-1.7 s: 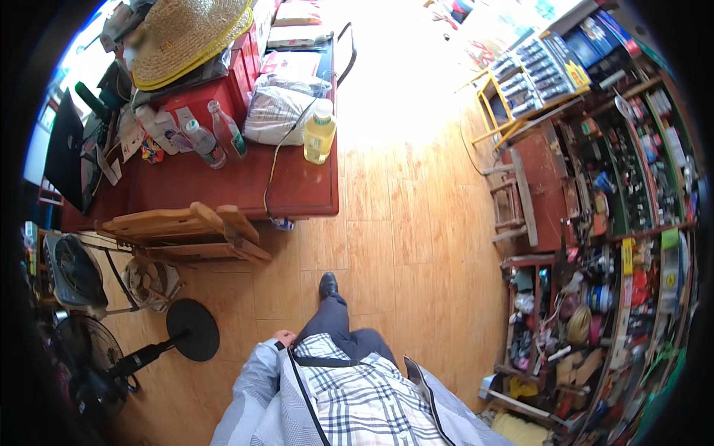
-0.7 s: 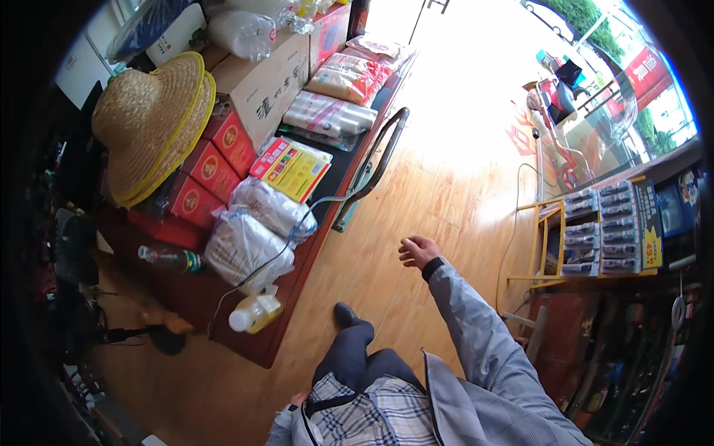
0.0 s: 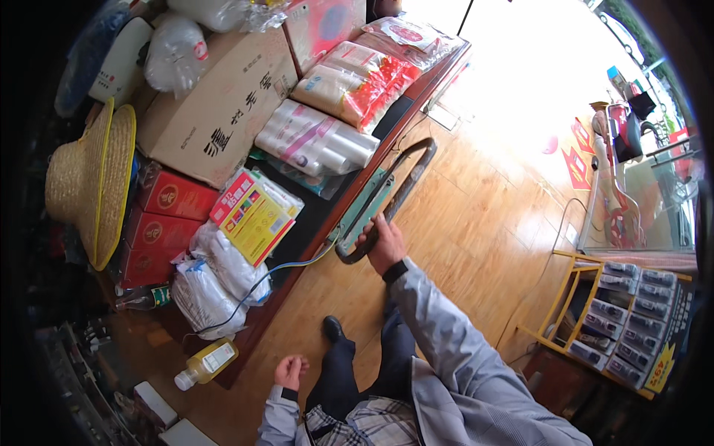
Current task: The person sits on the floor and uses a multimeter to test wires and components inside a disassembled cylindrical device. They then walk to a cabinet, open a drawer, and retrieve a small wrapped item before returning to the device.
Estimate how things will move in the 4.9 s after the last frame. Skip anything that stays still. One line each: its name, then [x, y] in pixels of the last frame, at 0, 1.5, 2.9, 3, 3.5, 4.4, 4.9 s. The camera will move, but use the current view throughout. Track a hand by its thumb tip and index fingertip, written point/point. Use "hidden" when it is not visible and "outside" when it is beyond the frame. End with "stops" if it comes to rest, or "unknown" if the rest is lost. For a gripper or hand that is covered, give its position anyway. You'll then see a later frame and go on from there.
green platform trolley with metal handle: [377, 203] [426, 237] [433, 234] [430, 236] [421, 242] [429, 238] [431, 237]
red-brown wooden drawer: hidden [346, 205] [391, 211] [388, 206] stops
stack of blue and red booklets: hidden hidden [366, 202] [366, 202] [366, 202] [374, 187] [372, 188]
left hand: [297, 359]/[300, 358] [334, 224]/[329, 216] [392, 276]/[392, 269] [391, 289]/[393, 283] [334, 337]/[339, 336] [375, 195]/[370, 177] [371, 197]/[366, 177]
right hand: [380, 213]/[372, 218] [439, 308]/[432, 310] [428, 317]/[423, 318] [433, 317]/[428, 317] [442, 309]/[437, 320] [423, 317]/[419, 315] [423, 308]/[419, 304]

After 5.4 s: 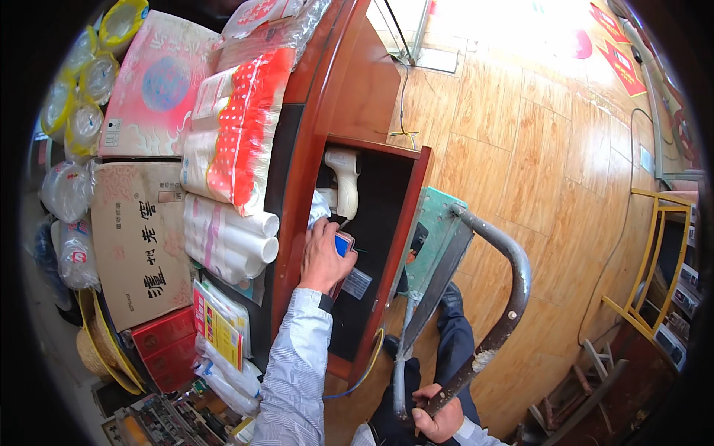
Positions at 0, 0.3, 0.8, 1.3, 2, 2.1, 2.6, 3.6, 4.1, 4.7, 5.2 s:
green platform trolley with metal handle: [440, 275] [440, 273] [439, 272] [443, 271] [440, 274] [440, 275] [438, 278] [430, 286] [423, 292] [434, 285] [438, 281]
white handheld barcode scanner: [345, 181] [346, 179] [388, 207] stops
stack of blue and red booklets: [341, 245] [349, 268] [349, 268] [338, 258] [329, 265] stops
clear flat packet with green top: hidden hidden hidden hidden [312, 260] [310, 263] [312, 272] [322, 306] [346, 340] stops
crumpled white cloth: [319, 206] [319, 206] [319, 206] [319, 212] [316, 240] stops
left hand: [347, 250]/[334, 225] [356, 216]/[334, 202] [383, 237]/[372, 219] [323, 227]/[308, 209] [319, 278]/[308, 272] [319, 280]/[304, 280] [322, 285]/[305, 273] [345, 326]/[339, 318] [348, 361]/[342, 351] [326, 322]/[314, 306] [318, 327]/[316, 329]
right hand: [407, 408]/[412, 389] [405, 408]/[410, 389] [400, 408]/[407, 390] [403, 412]/[407, 393] [404, 413]/[406, 394] [406, 415]/[409, 395] [411, 416]/[413, 398] [420, 409]/[422, 394] [420, 408]/[423, 392] [414, 414]/[418, 394] [406, 422]/[411, 395]

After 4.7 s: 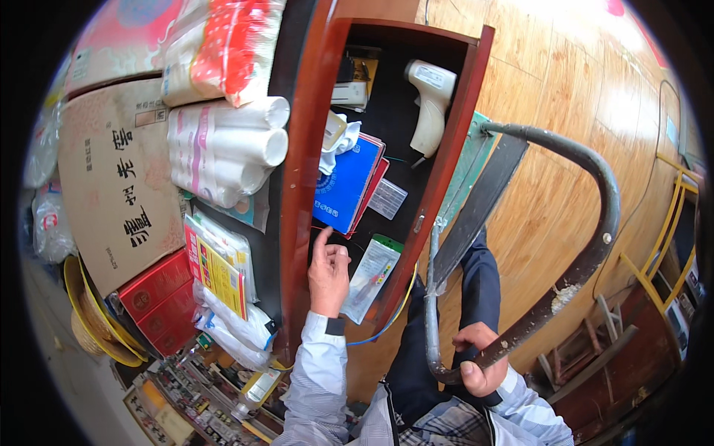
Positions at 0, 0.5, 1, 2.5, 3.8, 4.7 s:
green platform trolley with metal handle: [482, 203] [484, 200] [484, 202] [492, 191] [482, 189] [481, 188]
stack of blue and red booklets: [348, 184] [348, 184] [348, 184] [350, 205] [413, 151] [413, 151]
small white component with thin wires: hidden [301, 234] [310, 260] hidden hidden hidden
crumpled white cloth: [338, 139] [338, 139] [338, 139] [338, 139] [340, 185] [374, 252]
long tan blister pack: hidden [346, 127] [346, 127] [346, 127] [369, 143] [370, 165]
left hand: [344, 251]/[329, 232] [333, 258]/[331, 261] [333, 285]/[329, 291] [316, 235]/[325, 235] [334, 215]/[327, 199] [343, 241]/[333, 220]
right hand: [458, 367]/[459, 340] [448, 377]/[452, 341] [449, 377]/[450, 341] [449, 372]/[445, 342] [427, 386]/[436, 342] [427, 383]/[435, 339]

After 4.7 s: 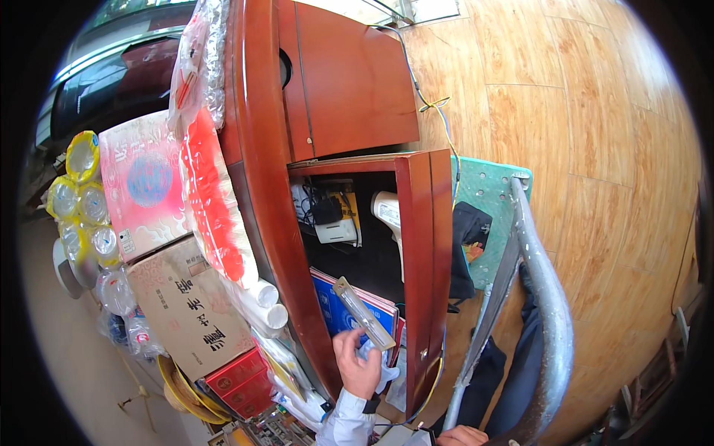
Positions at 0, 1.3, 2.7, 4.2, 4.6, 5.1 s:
green platform trolley with metal handle: [500, 281] [501, 286] [498, 292] [496, 306] stops
white plastic mailer bag with handwriting: [301, 203] [308, 192] [369, 352] [382, 397] [374, 431] [352, 437]
left hand: [373, 347]/[363, 331] [333, 194]/[304, 189] [353, 372]/[353, 351] [346, 387]/[366, 371] [373, 407]/[392, 398] [365, 415]/[372, 420]
right hand: outside/[431, 435] outside/[432, 436] outside/[443, 440] outside outside outside

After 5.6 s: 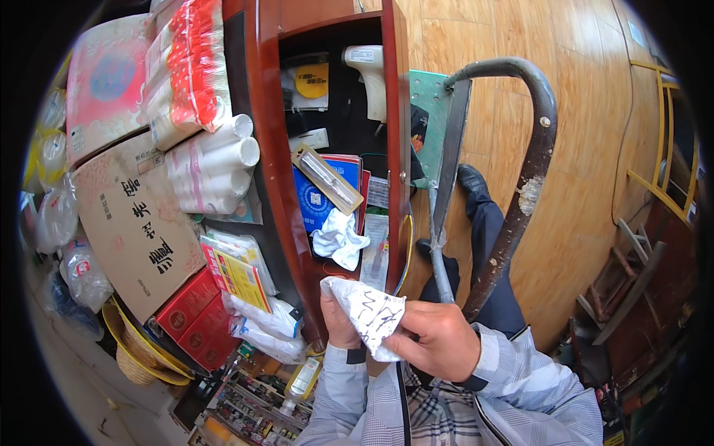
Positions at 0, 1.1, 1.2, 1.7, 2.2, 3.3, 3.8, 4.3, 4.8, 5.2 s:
white plastic mailer bag with handwriting: [366, 313] [354, 309] [363, 299] [343, 298] [340, 294] [316, 297] [341, 290] [346, 300] [360, 304] [334, 344]
gold rectangular item in silvery sleeve: hidden hidden hidden [375, 283] [363, 314] [340, 333] [378, 312] [387, 310] [405, 302] [387, 316]
left hand: [330, 290]/[346, 283] [324, 285]/[340, 276] [335, 283]/[337, 276] [313, 284]/[326, 275] [332, 290]/[346, 277] [312, 291]/[328, 285] [311, 291]/[325, 272] [314, 299]/[322, 287] [335, 310]/[343, 287] [322, 317]/[332, 309]
right hand: [390, 332]/[391, 322] [386, 319]/[385, 306] [392, 301]/[403, 292] [402, 296]/[401, 287] [398, 336]/[384, 320] [377, 347]/[367, 339] [396, 336]/[401, 322] [413, 319]/[418, 307] [429, 311]/[435, 301] [413, 330]/[409, 327]

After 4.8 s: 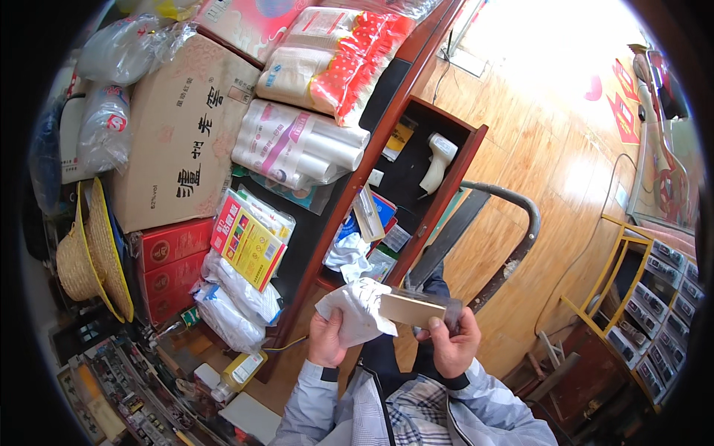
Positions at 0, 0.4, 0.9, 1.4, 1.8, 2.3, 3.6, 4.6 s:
red-brown wooden drawer: [404, 195] [404, 195] [404, 195] [404, 195] [404, 195] [404, 195] [407, 203] [413, 212]
white plastic mailer bag with handwriting: [357, 311] [325, 337] [411, 298] [393, 287] [394, 287] [420, 241] [390, 320] [396, 340]
gold rectangular item in silvery sleeve: [417, 311] [406, 316] [439, 294] [438, 295] [454, 291] [469, 279] [357, 313] [368, 331]
left hand: [336, 309]/[344, 294] [322, 311]/[338, 306] [397, 281]/[414, 276] [383, 276]/[401, 264] [372, 276]/[388, 260] [407, 252]/[417, 247] [369, 330]/[370, 320] [378, 344]/[376, 339]
right hand: [434, 320]/[438, 315] [419, 331]/[426, 324] [444, 312]/[452, 309] [456, 313]/[460, 307] [466, 311]/[472, 304] [471, 292]/[478, 292] [434, 208]/[436, 208] [443, 216]/[447, 208]

